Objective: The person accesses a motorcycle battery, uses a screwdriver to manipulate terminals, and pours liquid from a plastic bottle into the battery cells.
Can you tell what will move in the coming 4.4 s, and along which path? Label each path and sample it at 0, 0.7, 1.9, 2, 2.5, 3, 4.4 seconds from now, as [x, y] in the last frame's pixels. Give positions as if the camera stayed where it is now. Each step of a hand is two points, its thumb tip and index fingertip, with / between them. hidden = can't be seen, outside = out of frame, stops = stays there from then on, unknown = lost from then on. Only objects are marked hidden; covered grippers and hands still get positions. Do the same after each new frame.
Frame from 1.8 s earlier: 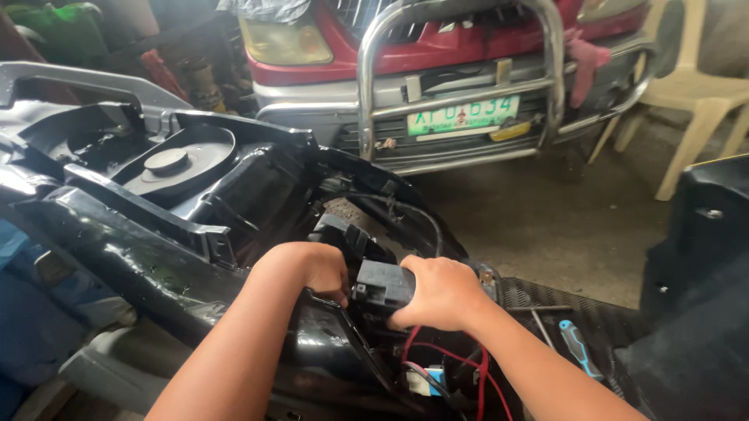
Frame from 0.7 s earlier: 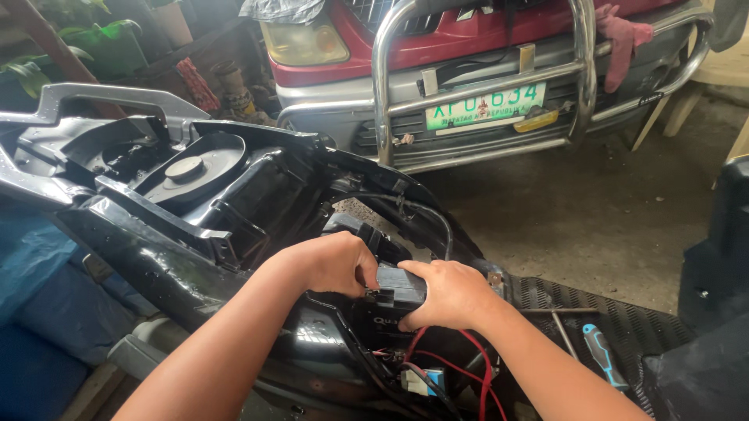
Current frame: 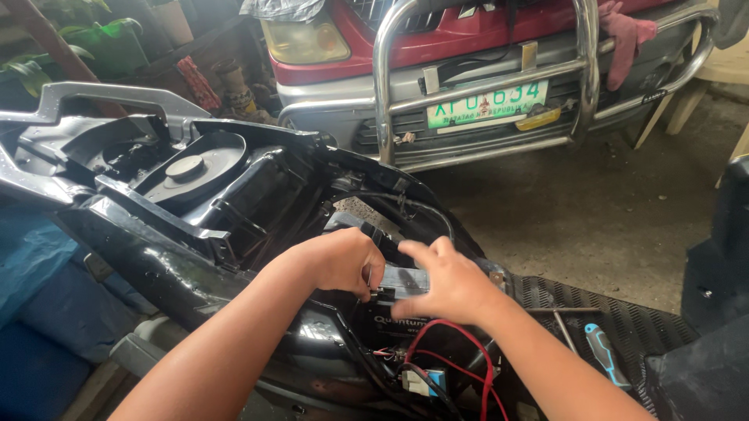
left hand: [363, 301]/[373, 285] [362, 295]/[352, 286] [360, 291]/[356, 286] [360, 291]/[355, 285] [359, 290]/[356, 283] [358, 288]/[354, 282] [352, 290]/[349, 289]
right hand: [403, 309]/[405, 247] [378, 265]/[385, 266] [375, 278]/[373, 272] [376, 278]/[373, 272] [376, 279]/[372, 272] [370, 276]/[375, 266] [369, 276]/[376, 268]

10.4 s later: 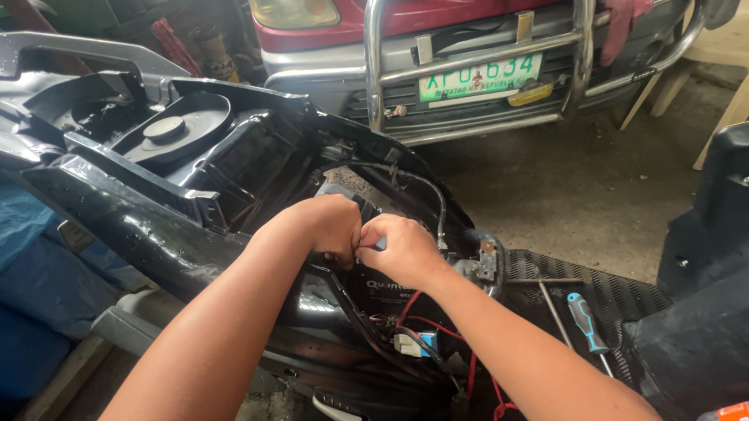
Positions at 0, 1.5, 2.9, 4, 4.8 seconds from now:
black motorcycle battery: [385, 276] [389, 282] [395, 256] [384, 273] [387, 268]
left hand: [344, 267]/[342, 260] [341, 292]/[359, 254] [359, 280]/[371, 226] [344, 292]/[364, 242] [349, 293]/[364, 256]
right hand: [360, 254]/[364, 249] [402, 314]/[403, 263] [406, 280]/[398, 229] [402, 309]/[387, 240] [401, 302]/[397, 234]

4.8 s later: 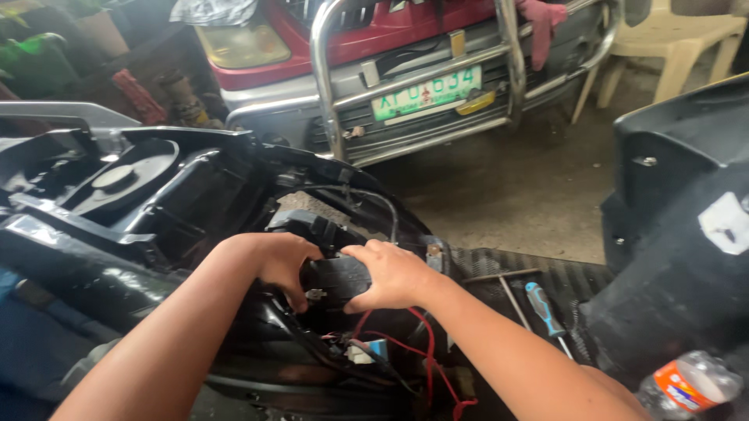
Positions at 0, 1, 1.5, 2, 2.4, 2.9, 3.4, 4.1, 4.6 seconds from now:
black motorcycle battery: [336, 282] [347, 278] [346, 277] [344, 276] [347, 276] stops
blue and gray screwdriver: [544, 311] [540, 291] [362, 154] [171, 231] [155, 239] [162, 235] [168, 233] [178, 238] [185, 241]
left hand: [299, 310]/[315, 273] [306, 305]/[300, 295] [299, 295]/[338, 259] [294, 295]/[330, 271] [297, 296]/[338, 254] [303, 291]/[340, 246] [300, 297]/[340, 247] [309, 309]/[324, 279] [309, 311]/[331, 282]
right hand: [349, 313]/[344, 249] [526, 273]/[537, 262] [409, 143]/[433, 60] [269, 214]/[249, 129] [261, 218]/[236, 136] [259, 221]/[230, 138] [258, 217]/[231, 138] [256, 228]/[221, 141] [254, 225]/[223, 147]

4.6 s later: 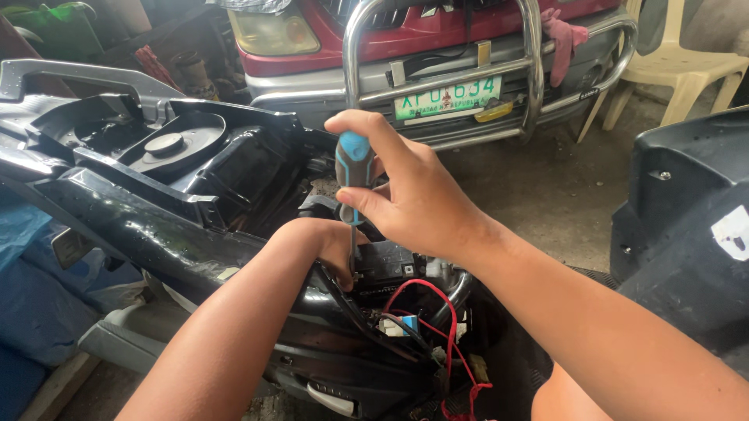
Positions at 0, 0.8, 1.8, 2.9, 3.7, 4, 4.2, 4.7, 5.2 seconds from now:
black motorcycle battery: [384, 265] [384, 264] [386, 266] [372, 249] [361, 251] [358, 252] [361, 257] [349, 248] [363, 254]
blue and gray screwdriver: [353, 189] [334, 194] [434, 170] [392, 222] [371, 222] [364, 229] [363, 232] [369, 230] [386, 239]
left hand: [347, 292]/[364, 267] [345, 290]/[369, 249] [353, 291]/[360, 254] [342, 262]/[352, 218] [331, 273]/[333, 229] [333, 277]/[334, 236] [346, 234]/[325, 200] [329, 259]/[336, 253] [321, 275]/[342, 255]
right hand: [339, 198]/[331, 123] [325, 189]/[306, 136] [422, 171]/[421, 150] [380, 262]/[383, 221] [362, 263]/[365, 220] [368, 271]/[363, 225] [367, 274]/[366, 230] [366, 267]/[365, 225] [379, 276]/[382, 237]

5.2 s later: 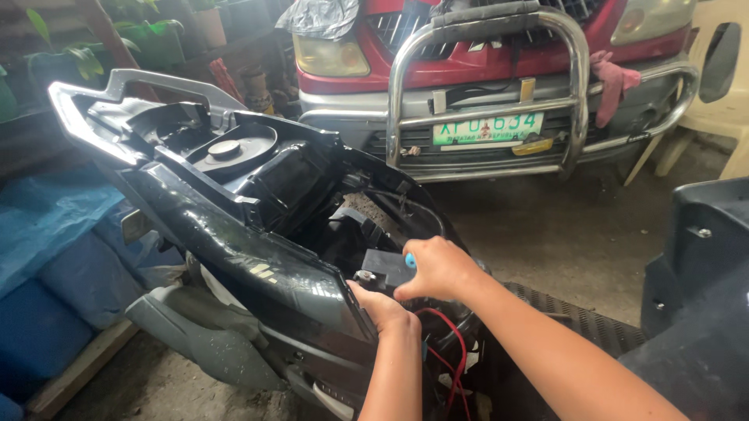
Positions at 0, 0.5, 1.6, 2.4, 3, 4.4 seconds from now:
black motorcycle battery: [387, 271] [399, 276] stops
blue and gray screwdriver: [411, 261] [408, 201] [375, 180] [364, 176] [372, 183] [494, 207]
left hand: [346, 285]/[367, 270] [357, 281]/[363, 273] [366, 283]/[363, 281] [367, 282]/[366, 279] [369, 284]/[369, 281] [372, 273]/[360, 285]
right hand: [399, 295]/[408, 258] [402, 208]/[406, 198] [378, 146]/[380, 113] [352, 152]/[355, 133] [364, 122]/[366, 150] [461, 181]/[468, 173]

